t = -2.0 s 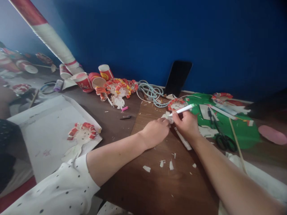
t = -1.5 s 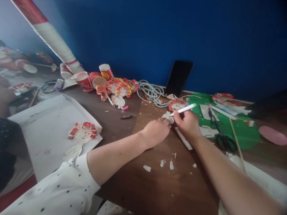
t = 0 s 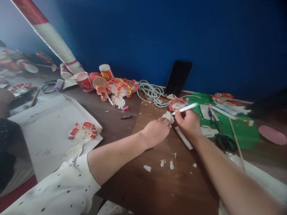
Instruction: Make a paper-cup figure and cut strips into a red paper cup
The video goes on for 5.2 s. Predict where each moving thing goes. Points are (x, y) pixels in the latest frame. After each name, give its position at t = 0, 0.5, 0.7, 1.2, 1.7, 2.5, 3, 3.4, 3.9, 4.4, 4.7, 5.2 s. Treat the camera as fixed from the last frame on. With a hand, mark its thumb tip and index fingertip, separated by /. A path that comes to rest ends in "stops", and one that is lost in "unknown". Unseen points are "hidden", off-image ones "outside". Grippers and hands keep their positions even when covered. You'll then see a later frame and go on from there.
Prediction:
white marker with green end: (185, 109) (193, 110) (191, 110) (186, 110) (184, 110) (186, 111) (184, 110) (182, 110) (183, 111) (181, 112) (180, 112) (183, 112)
right hand: (176, 110)/(176, 113) (182, 109)/(181, 110) (181, 110)/(180, 111) (177, 111)/(177, 112) (176, 111)/(176, 113) (177, 111)/(177, 112) (175, 112)/(175, 112) stops

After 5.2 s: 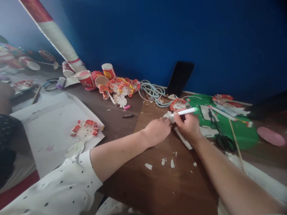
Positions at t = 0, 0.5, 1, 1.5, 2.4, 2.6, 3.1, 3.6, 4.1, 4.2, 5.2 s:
white marker with green end: (185, 112) (182, 112) (182, 111) (183, 112) (182, 112) (184, 112) (182, 112) (179, 113) (182, 112) (181, 112) (194, 113)
right hand: (175, 113)/(175, 113) (173, 114)/(173, 113) (173, 114)/(172, 113) (174, 113)/(173, 114) (172, 113)/(171, 114) (174, 113)/(173, 113) (173, 113)/(172, 113) (171, 114)/(170, 114) (172, 113)/(171, 113) (172, 113)/(171, 113) (185, 109)/(183, 106)

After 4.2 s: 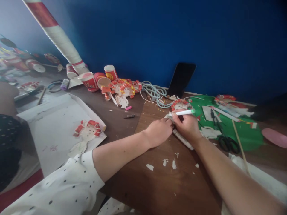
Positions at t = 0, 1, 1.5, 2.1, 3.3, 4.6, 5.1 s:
white marker with green end: (183, 113) (197, 113) (198, 112) (187, 116) (192, 116) (188, 117) (190, 119)
white paper figure cutout: (170, 118) (171, 118) (171, 120) (171, 120) (171, 109) stops
left hand: (168, 128)/(169, 127) (166, 129)/(169, 129) (163, 115)/(163, 115) (165, 116)/(162, 116) (164, 109)/(162, 110) (167, 110)/(165, 110) (167, 110)/(166, 110)
right hand: (173, 113)/(172, 114) (186, 109)/(185, 106) (189, 109)/(187, 107) (182, 115)/(180, 114) (178, 113)/(182, 108) (179, 113)/(180, 107) (181, 114)/(182, 108)

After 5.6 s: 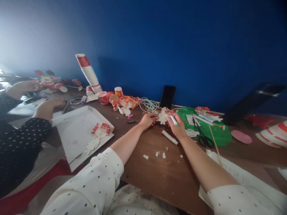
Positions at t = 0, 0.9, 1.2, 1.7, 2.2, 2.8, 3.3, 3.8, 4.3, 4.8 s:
white marker with green end: (174, 120) (172, 120) (172, 120) (186, 120) (177, 121) stops
white paper figure cutout: (163, 117) (162, 117) (162, 117) (156, 113) (157, 113) (157, 113) (156, 112) (151, 108) (154, 109) (154, 109)
black-handled scissors: (202, 134) (202, 134) (202, 134) (202, 134) (202, 134) (205, 139) (194, 119) (164, 117) (162, 120) (162, 120)
left hand: (159, 117)/(159, 118) (163, 120)/(161, 120) (163, 121)/(161, 122) (159, 115)/(156, 116) (160, 116)/(157, 117) (159, 116)/(157, 117) (157, 114)/(156, 115) (153, 109)/(153, 109) (156, 111)/(156, 111) (156, 111)/(156, 112)
right hand: (168, 118)/(168, 115) (166, 119)/(166, 116) (165, 119)/(166, 116) (187, 122)/(182, 115) (202, 125)/(205, 127) (207, 143)/(209, 142) (195, 124)/(194, 117) (162, 118)/(162, 115) (160, 121)/(159, 120) (160, 121)/(158, 119)

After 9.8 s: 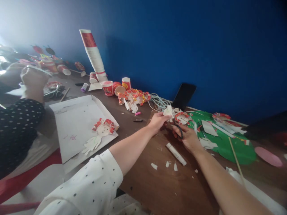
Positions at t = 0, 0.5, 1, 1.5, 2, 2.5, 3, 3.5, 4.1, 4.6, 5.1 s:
right hand: (173, 127)/(170, 123) (172, 126)/(170, 122) (172, 126)/(170, 123) (172, 127)/(170, 124) (171, 127)/(170, 124) (175, 126)/(171, 127) (174, 127)/(169, 124) (174, 126)/(170, 124) (173, 127)/(170, 124) (173, 128)/(170, 127) (173, 127)/(171, 131)

